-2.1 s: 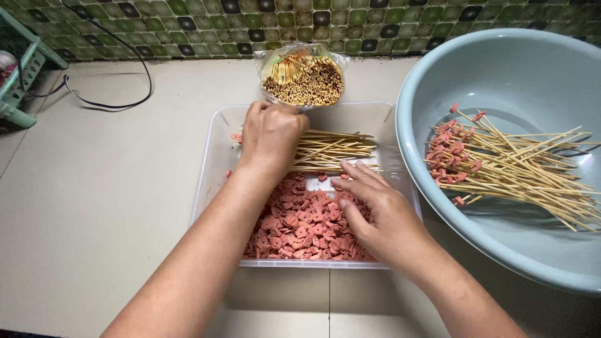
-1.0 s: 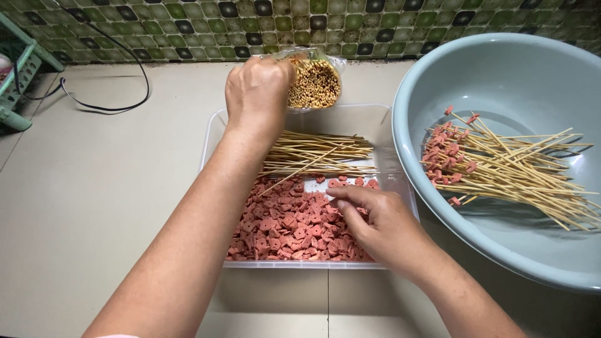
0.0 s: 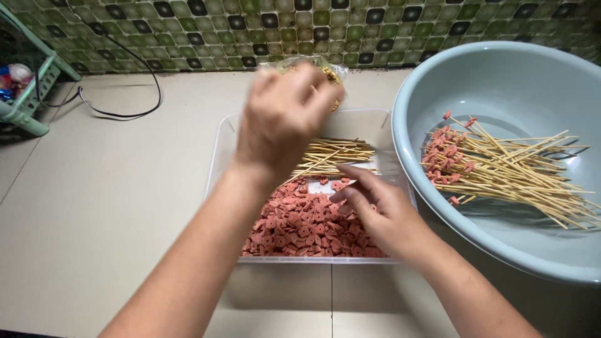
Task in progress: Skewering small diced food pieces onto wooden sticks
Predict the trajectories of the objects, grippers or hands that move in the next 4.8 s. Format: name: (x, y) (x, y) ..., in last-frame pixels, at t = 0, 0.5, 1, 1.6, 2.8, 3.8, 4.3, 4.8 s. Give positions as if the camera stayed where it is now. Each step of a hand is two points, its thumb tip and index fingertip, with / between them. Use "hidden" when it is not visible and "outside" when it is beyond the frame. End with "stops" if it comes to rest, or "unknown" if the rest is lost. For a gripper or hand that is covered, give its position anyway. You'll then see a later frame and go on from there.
wooden skewer: hidden (344, 157) (323, 166) (314, 170) (315, 171) (323, 173) stops
left hand: (321, 87)/(334, 89) (386, 236)/(383, 255) (333, 216)/(334, 200) (325, 222)/(323, 216) (319, 212)/(329, 206) (289, 146)/(294, 134) (281, 142)/(283, 129) (280, 140)/(280, 129)
right hand: (346, 192)/(335, 166) (362, 179)/(349, 158) (348, 191)/(335, 178) (340, 193)/(324, 178) (347, 193)/(329, 180) (352, 202)/(333, 179) (350, 205)/(330, 182) (349, 200)/(327, 178)

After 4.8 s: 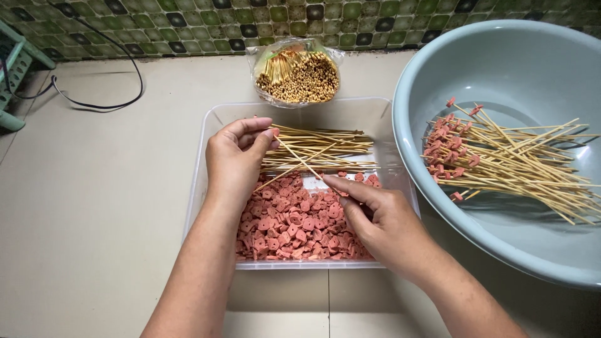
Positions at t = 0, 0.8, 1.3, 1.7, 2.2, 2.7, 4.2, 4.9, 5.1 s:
left hand: (271, 134)/(271, 121) (273, 134)/(274, 120) (273, 134)/(266, 116) (280, 135)/(272, 114) (282, 129)/(283, 125) (264, 149)/(288, 130) (294, 89)/(282, 81) (272, 77)/(275, 88) (270, 78)/(274, 88)

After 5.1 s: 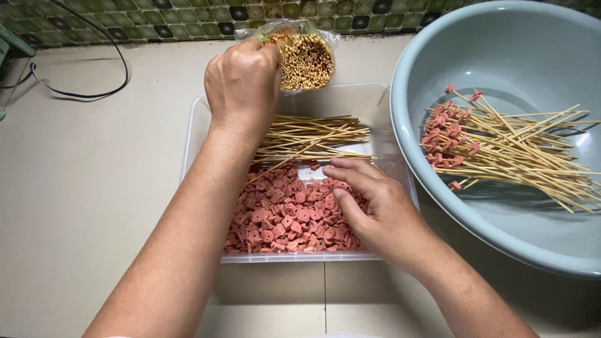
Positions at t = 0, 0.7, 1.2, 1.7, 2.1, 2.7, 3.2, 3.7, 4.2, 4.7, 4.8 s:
wooden skewer: hidden hidden hidden hidden hidden hidden (294, 69) (294, 69) (332, 105) (360, 99) (353, 120)
left hand: (261, 63)/(265, 74) (283, 70)/(267, 66) (270, 62)/(267, 67) (270, 62)/(274, 62) (280, 69)/(280, 66) (295, 90)/(295, 89) (298, 93)/(301, 94) (300, 88)/(301, 89) (361, 142)/(359, 149) (393, 216)/(366, 207) (362, 199)/(352, 191)
right hand: (338, 192)/(323, 172) (338, 192)/(321, 174) (337, 193)/(321, 177) (336, 193)/(320, 175) (335, 193)/(319, 178) (338, 188)/(318, 177) (342, 190)/(317, 181) (340, 191)/(316, 182) (366, 155)/(334, 151) (362, 148)/(348, 125) (359, 155)/(345, 132)

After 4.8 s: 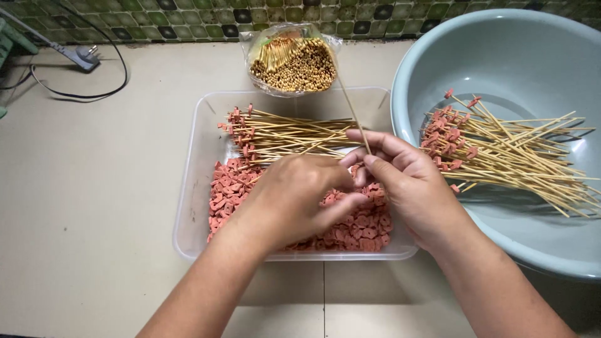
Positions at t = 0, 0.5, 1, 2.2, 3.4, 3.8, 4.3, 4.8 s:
wooden skewer: (356, 121) (315, 145) stops
left hand: (363, 199)/(354, 191) (331, 210)/(318, 184) (327, 207)/(317, 190) (310, 202)/(323, 193) (316, 175)/(323, 164) (309, 165)/(311, 149) (314, 175)/(312, 157) (303, 168)/(309, 152)
right hand: (361, 156)/(348, 133) (351, 177)/(328, 157) (347, 178)/(324, 161) (351, 179)/(325, 161) (350, 180)/(327, 162) (347, 175)/(327, 160) (345, 179)/(324, 165) (345, 183)/(321, 148)

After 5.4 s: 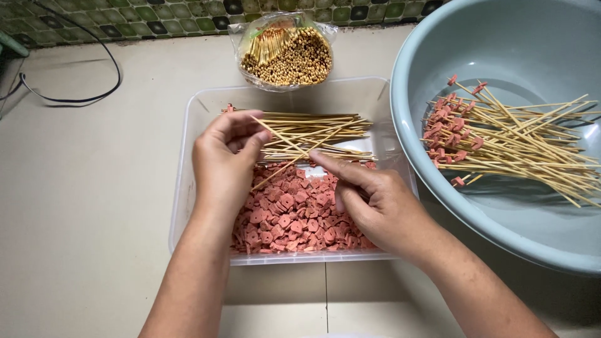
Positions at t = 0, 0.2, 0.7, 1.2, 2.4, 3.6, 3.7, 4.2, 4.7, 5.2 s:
wooden skewer: hidden hidden hidden hidden hidden hidden hidden (314, 74) (350, 160) (344, 148)
left hand: (267, 133)/(263, 117) (254, 127)/(241, 109) (253, 127)/(242, 111) (265, 131)/(265, 114) (252, 107)/(261, 122) (275, 43)/(272, 50) (272, 46)/(271, 48) (315, 85)/(316, 106) (404, 236)/(384, 252) (348, 209)/(334, 203)
right hand: (347, 190)/(311, 154) (342, 194)/(307, 160) (348, 194)/(309, 160) (350, 196)/(309, 160) (340, 190)/(315, 158) (337, 192)/(313, 165) (336, 190)/(313, 164) (351, 162)/(330, 138) (351, 163)/(333, 139) (351, 167)/(334, 144)

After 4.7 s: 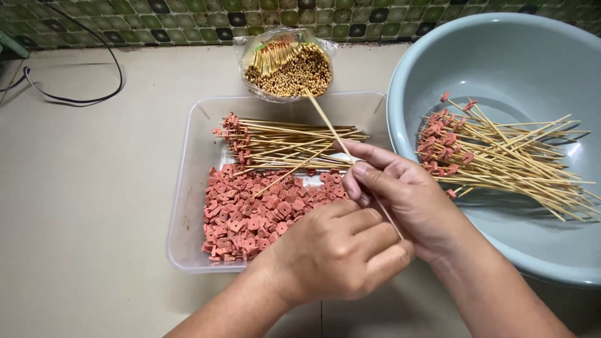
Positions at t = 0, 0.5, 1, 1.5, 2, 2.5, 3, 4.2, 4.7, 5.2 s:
wooden skewer: (355, 165) (347, 154) (330, 158) (335, 156) (337, 155) (335, 155) (327, 154) (306, 168) stops
left hand: (407, 239)/(388, 254) (351, 214)/(337, 208) (329, 227)/(328, 213) (313, 219)/(319, 222) (333, 204)/(328, 208) (315, 195)/(322, 192) (309, 158)/(317, 148) (261, 121)/(240, 113) (277, 125)/(262, 109) (282, 130)/(272, 114)
right hand: (355, 169)/(337, 146) (354, 173)/(338, 151) (350, 184)/(330, 160) (349, 179)/(332, 155) (350, 178)/(333, 154) (348, 178)/(332, 155) (341, 184)/(328, 147) (335, 199)/(309, 171) stops

